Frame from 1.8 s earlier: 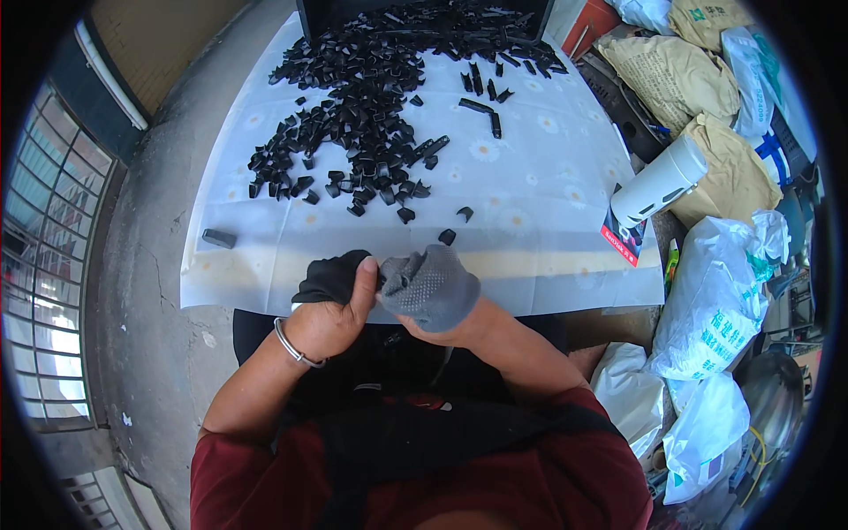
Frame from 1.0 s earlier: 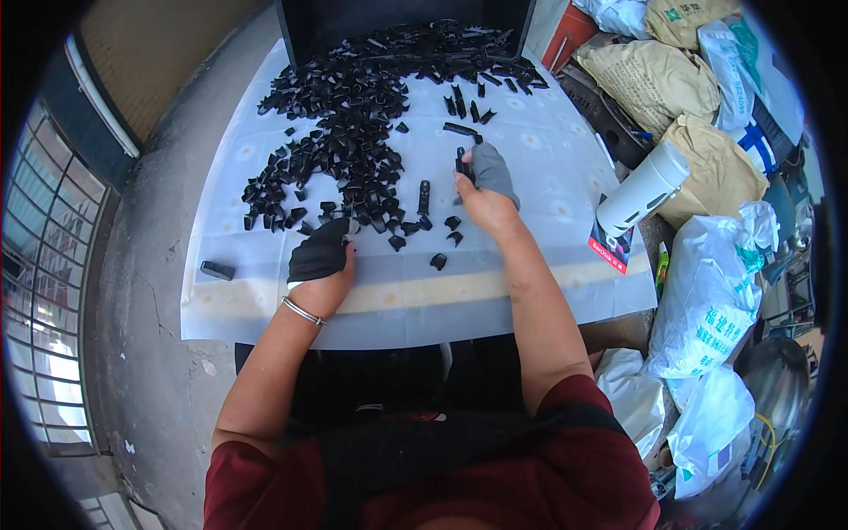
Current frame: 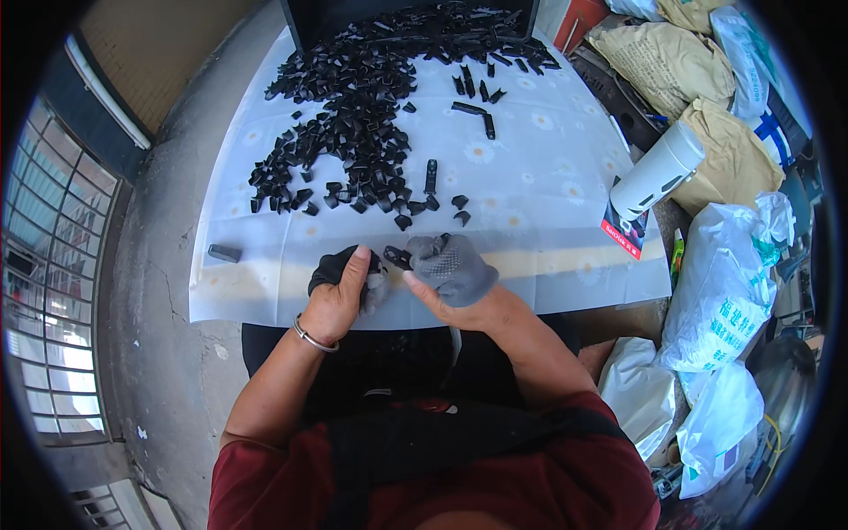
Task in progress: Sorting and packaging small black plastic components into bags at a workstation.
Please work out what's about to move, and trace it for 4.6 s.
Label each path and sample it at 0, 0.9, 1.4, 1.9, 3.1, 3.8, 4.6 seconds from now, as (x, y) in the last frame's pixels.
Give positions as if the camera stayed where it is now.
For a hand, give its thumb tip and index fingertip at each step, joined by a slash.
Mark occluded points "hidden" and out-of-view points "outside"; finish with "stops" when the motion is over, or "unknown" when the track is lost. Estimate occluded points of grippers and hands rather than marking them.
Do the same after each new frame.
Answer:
long black plastic clip: (399, 258) (379, 290) (379, 278) stops
left hand: (364, 250)/(378, 271) (307, 221)/(321, 212) (288, 139)/(326, 129) (566, 155)/(581, 188) (401, 178)/(490, 186) (303, 272)/(322, 259) (480, 300)/(496, 270)
right hand: (401, 286)/(403, 268) (394, 314)/(390, 294) (648, 359)/(643, 300) (566, 187)/(565, 166) (634, 227)/(599, 170) (608, 212)/(544, 165) (576, 217)/(486, 168)

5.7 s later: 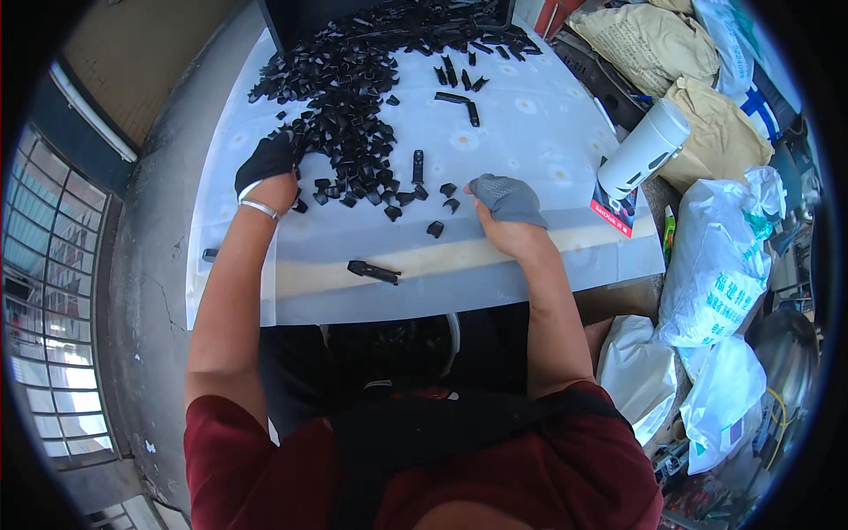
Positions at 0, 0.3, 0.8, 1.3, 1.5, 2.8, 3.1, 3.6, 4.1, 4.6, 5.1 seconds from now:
long black plastic clip: (417, 167) (422, 168) (444, 171) (395, 286) (388, 283) (361, 315) hidden hidden hidden hidden hidden
long black plastic clip: hidden hidden hidden (380, 209) (380, 209) (380, 209) (380, 209) hidden hidden hidden (386, 270)
left hand: (289, 162)/(290, 140) (318, 170)/(316, 155) (344, 191)/(332, 172) (390, 281)/(375, 247) (363, 274)/(382, 276) (347, 300)/(354, 319) (352, 299)/(350, 311) (328, 229)/(332, 221) (327, 234)/(315, 218) (330, 234)/(332, 223) (384, 265)/(372, 232)
right hand: (481, 197)/(474, 188) (439, 177)/(432, 169) (449, 181)/(454, 160) (390, 306)/(381, 281) (380, 294)/(382, 269) (384, 331)/(375, 327) (379, 332)/(378, 320) (391, 220)/(384, 200) (378, 303)/(370, 296) (439, 224)/(438, 214) (397, 275)/(391, 256)

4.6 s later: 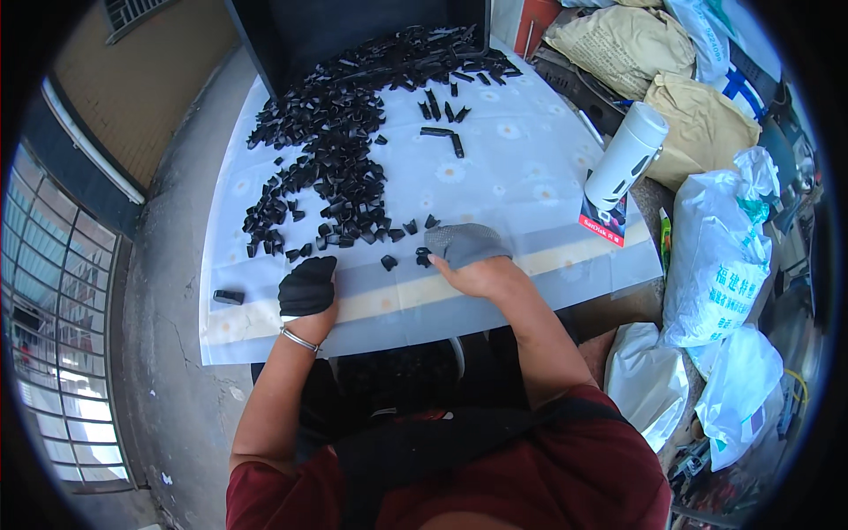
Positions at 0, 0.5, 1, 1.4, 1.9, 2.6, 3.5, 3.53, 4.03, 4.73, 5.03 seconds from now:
bunch of long black plastic clips: (443, 121) (443, 121) (443, 121) (443, 121) (443, 121) (443, 121) (443, 121) (443, 121) (443, 121) (454, 164) (460, 218)
left hand: (329, 272)/(330, 262) (380, 298)/(367, 268) (365, 285)/(379, 300) (359, 281)/(371, 304) (377, 295)/(387, 315) (362, 292)/(380, 321) (380, 295)/(378, 313) (377, 296)/(373, 313) (310, 187)/(300, 176) (395, 110)/(396, 92) (391, 238)/(381, 208)
right hand: (430, 255)/(429, 245) (392, 307)/(385, 289) (384, 313)/(385, 287) (402, 314)/(402, 295) (412, 319)/(418, 310) (410, 320)/(409, 304) (400, 330)/(397, 319) (398, 335)/(394, 320) (468, 171)/(477, 153) (423, 149)/(424, 140) (439, 194)/(435, 188)

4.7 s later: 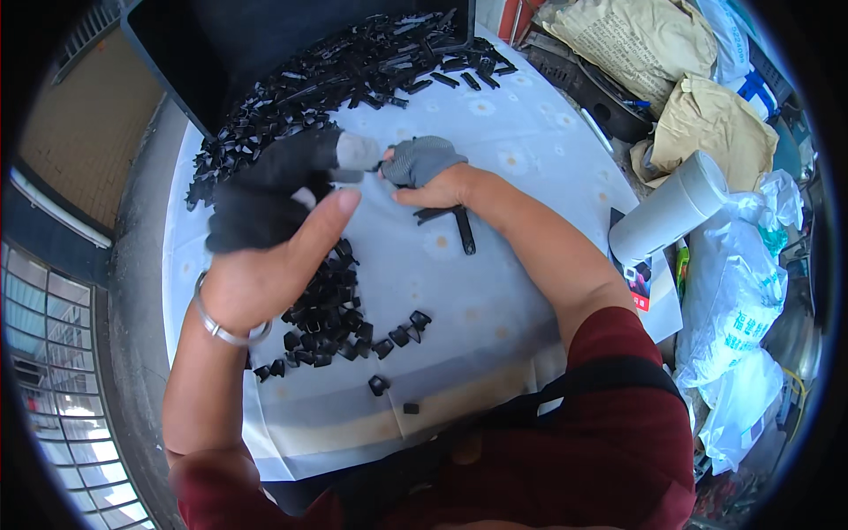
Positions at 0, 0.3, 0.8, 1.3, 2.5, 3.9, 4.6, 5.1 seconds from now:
bunch of long black plastic clips: (439, 209) (456, 302) (443, 293) stops
long black plastic clip: hidden hidden hidden hidden (466, 369) (388, 454) (367, 490) (372, 492)
left hand: (348, 199)/(346, 162) (375, 373)/(354, 336) (373, 367)/(366, 351) (352, 359)/(357, 344) (340, 442)/(367, 448) (358, 410)/(367, 407) (349, 427)/(372, 433) (358, 435)/(367, 436)
right hand: (396, 193)/(395, 177) (426, 271)/(419, 258) (480, 331)/(456, 317) (456, 337)/(443, 332) (400, 461)/(393, 441) (402, 425)/(391, 404) (387, 452)/(383, 435) (403, 449)/(386, 440)

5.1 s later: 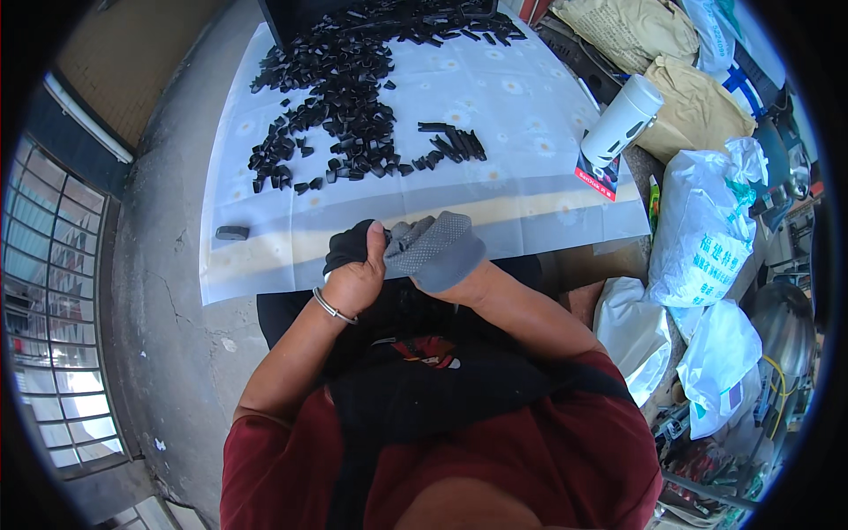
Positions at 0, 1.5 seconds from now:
long black plastic clip: (387, 238) (379, 255)
left hand: (377, 226)/(379, 244) (380, 242)/(405, 249)
right hand: (408, 258)/(396, 246) (400, 272)/(388, 264)

